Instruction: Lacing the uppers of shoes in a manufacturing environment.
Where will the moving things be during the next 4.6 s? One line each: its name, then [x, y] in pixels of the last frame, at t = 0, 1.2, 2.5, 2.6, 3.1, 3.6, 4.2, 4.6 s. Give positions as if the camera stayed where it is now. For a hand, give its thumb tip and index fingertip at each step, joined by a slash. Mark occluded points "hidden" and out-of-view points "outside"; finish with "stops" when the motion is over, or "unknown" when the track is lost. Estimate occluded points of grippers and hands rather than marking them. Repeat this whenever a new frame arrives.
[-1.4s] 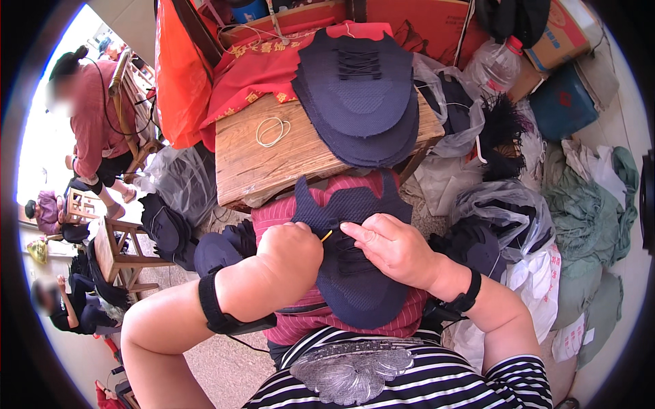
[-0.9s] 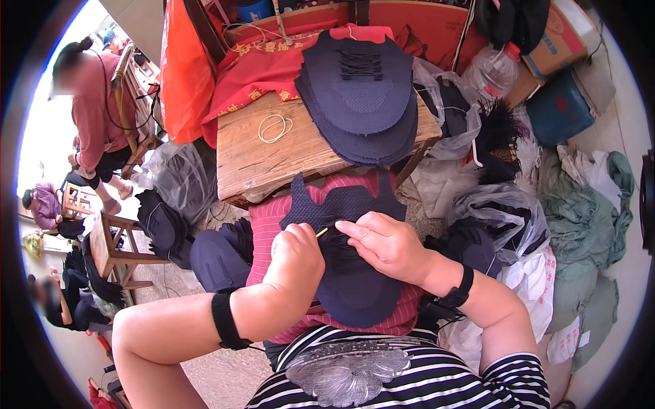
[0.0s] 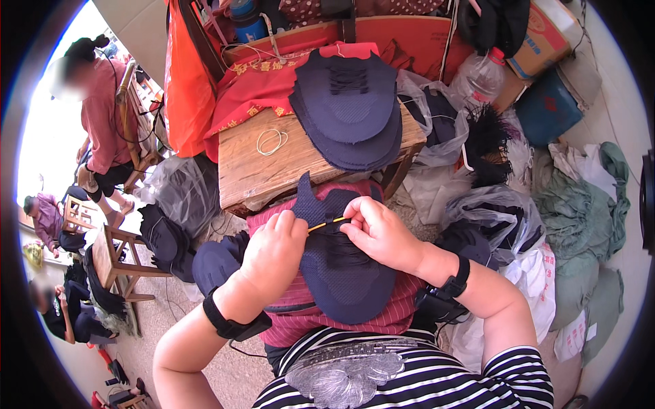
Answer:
navy shoe upper with laces: [346, 260] [357, 257] [358, 259] [359, 257] [361, 254] [361, 246] [357, 251] [357, 250]
yellow lacing needle: [323, 225] [329, 225] [387, 228] [395, 207] [384, 191] [381, 181] [389, 219] [377, 224]
left hand: [298, 242]/[301, 232] [337, 237]/[319, 226] [341, 242]/[314, 223] [340, 246]/[315, 226] [335, 232]/[328, 230] [314, 230]/[312, 224] [328, 248]/[318, 222] [332, 250]/[318, 230]
right hand: [344, 230]/[349, 215] [346, 229]/[365, 221] [395, 246]/[415, 243] [399, 229]/[412, 233] [390, 201]/[388, 218] [380, 192]/[386, 198] [378, 238]/[378, 227] [371, 245]/[370, 237]

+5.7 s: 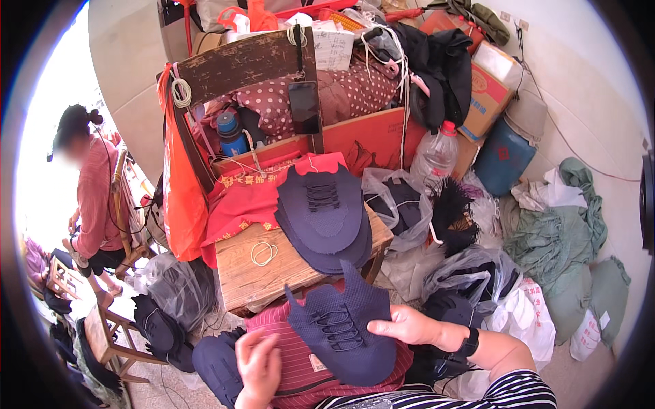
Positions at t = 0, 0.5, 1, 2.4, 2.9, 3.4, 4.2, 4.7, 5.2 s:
navy shoe upper with laces: [343, 329] [320, 203] stops
yellow lacing needle: hidden [381, 176] [341, 260] [329, 324] [318, 340] [338, 296] [377, 341] [353, 344] [385, 316]
navy shoe upper without laces: [217, 363] [217, 363] [217, 363] [225, 367] [223, 367] [223, 372] [330, 343] [328, 341] [365, 335]
left hand: [274, 350]/[274, 337] [235, 373]/[227, 364] [255, 382]/[219, 367] [234, 384]/[210, 378] [228, 378]/[210, 374] [214, 389]/[208, 367] [330, 366]/[327, 341] [334, 379]/[328, 343] [339, 365]/[340, 340]
right hand: [368, 331]/[351, 316] [366, 185]/[375, 181] [355, 275]/[339, 248] [340, 324]/[335, 320] [326, 338]/[320, 330] [331, 304]/[322, 308] [369, 353]/[380, 358] [350, 351]/[360, 365] [386, 328]/[369, 337]

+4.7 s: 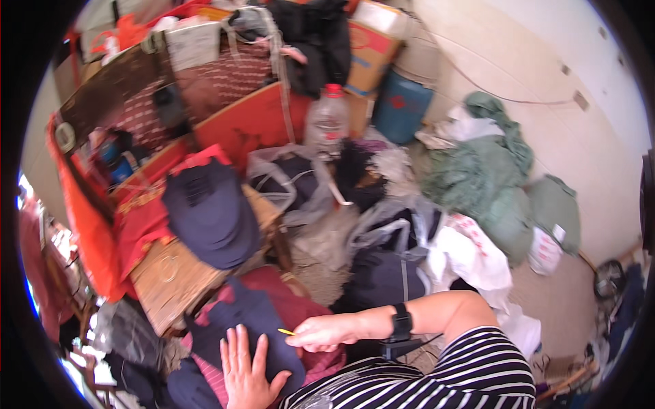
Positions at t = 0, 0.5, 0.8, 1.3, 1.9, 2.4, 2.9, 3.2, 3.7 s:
yellow lacing needle: [287, 332] [305, 296] [237, 341] [238, 334] hidden hidden hidden hidden hidden
navy shoe upper without laces: [249, 337] [262, 330] [251, 322] [247, 318] hidden hidden [237, 313] [244, 310] [260, 333]
bundle of navy laces: [357, 174] [357, 174] [357, 174] [357, 174] [367, 171] [366, 175] [378, 163] [399, 146] [381, 171]
left hand: [286, 372]/[260, 339] [274, 358]/[267, 333] [244, 337]/[260, 325] [232, 326]/[246, 322] [226, 332]/[240, 336] [227, 333]/[242, 340] [233, 331]/[246, 330] [237, 331]/[250, 325] [226, 341]/[233, 328]
right hand: [286, 340]/[303, 351] [310, 308]/[299, 322] [252, 357]/[260, 375] [345, 167]/[341, 169] [349, 196]/[359, 190] [359, 201]/[362, 197] [383, 155]/[383, 150] [408, 136]/[404, 129] [436, 167]/[398, 157]

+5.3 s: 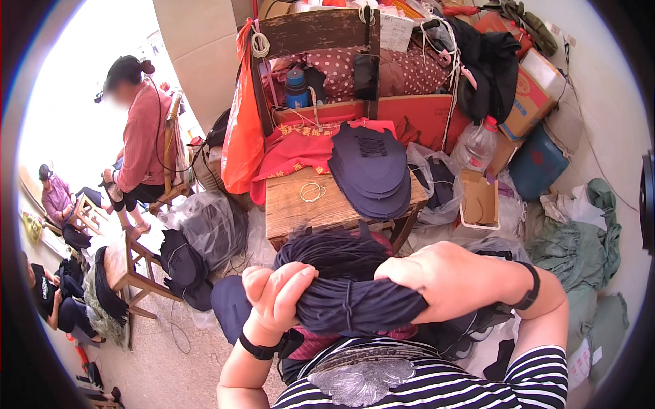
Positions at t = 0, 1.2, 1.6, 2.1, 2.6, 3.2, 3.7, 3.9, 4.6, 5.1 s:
bundle of navy laces: [348, 302] [339, 275] [352, 269] [351, 270] [345, 278] [338, 268] [336, 259] [338, 252] [328, 233] [372, 245]
left hand: [315, 283]/[311, 269] [280, 307]/[260, 273] [339, 296]/[334, 256] [329, 293]/[332, 267] [313, 280]/[313, 264] [298, 270]/[299, 251] [288, 256]/[278, 245] [266, 253]/[255, 244] [229, 262]/[217, 234] [260, 267]/[254, 237]
right hand: [405, 315]/[380, 283] [391, 264]/[380, 253] [391, 265]/[382, 251] [388, 267]/[378, 252] [383, 285]/[371, 260] [391, 273]/[388, 246] [416, 232]/[412, 219] [424, 218]/[418, 200] [414, 184]/[430, 182] [468, 204]/[480, 205]

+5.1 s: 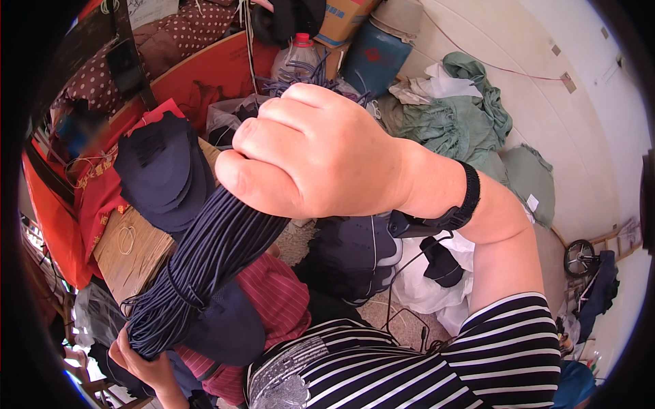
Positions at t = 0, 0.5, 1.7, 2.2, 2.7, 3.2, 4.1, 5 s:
navy shoe upper without laces: [225, 322] [225, 322] [225, 322] [258, 269] [249, 309] [196, 333] hidden [193, 313]
bundle of navy laces: [205, 261] [240, 232] [359, 56] [385, 112] [363, 231] [329, 237] stops
single navy lace: [317, 131] [317, 131] [317, 131] [317, 131] [317, 131] [317, 131] [311, 135] [270, 155]
left hand: [148, 345]/[119, 327] [162, 334]/[139, 312] [241, 315]/[245, 295] [240, 295]/[243, 288] [149, 319]/[150, 312] [131, 393]/[127, 385] [200, 369]/[196, 359] [203, 387]/[198, 374]
right hand: [244, 177]/[261, 168] [321, 143]/[320, 133] [426, 24]/outside [413, 91]/[415, 67] [406, 245]/[408, 232] [389, 199]/[390, 192] [305, 153]/[307, 156] [271, 140]/[267, 143]

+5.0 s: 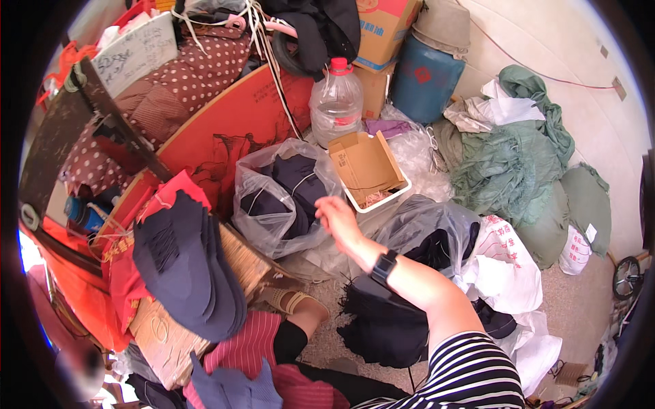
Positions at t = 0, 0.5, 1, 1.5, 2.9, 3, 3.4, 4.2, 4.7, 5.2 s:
yellow lacing needle: hidden outside outside [239, 400] hidden hidden outside outside outside [237, 391]
navy shoe upper without laces: [235, 389] [252, 401] [242, 405] [242, 405] [242, 405] [242, 405] [242, 405] [242, 405] outside [267, 389]
single navy lace: [319, 223] [296, 383] outside outside outside outside outside outside outside outside
left hand: outside outside outside/[247, 399] [243, 404]/[233, 393] outside outside outside outside outside [234, 399]/[229, 397]
right hand: [321, 202]/[316, 204] [317, 347]/[307, 338] outside [238, 405]/[236, 401] outside outside outside outside outside [278, 374]/[277, 351]

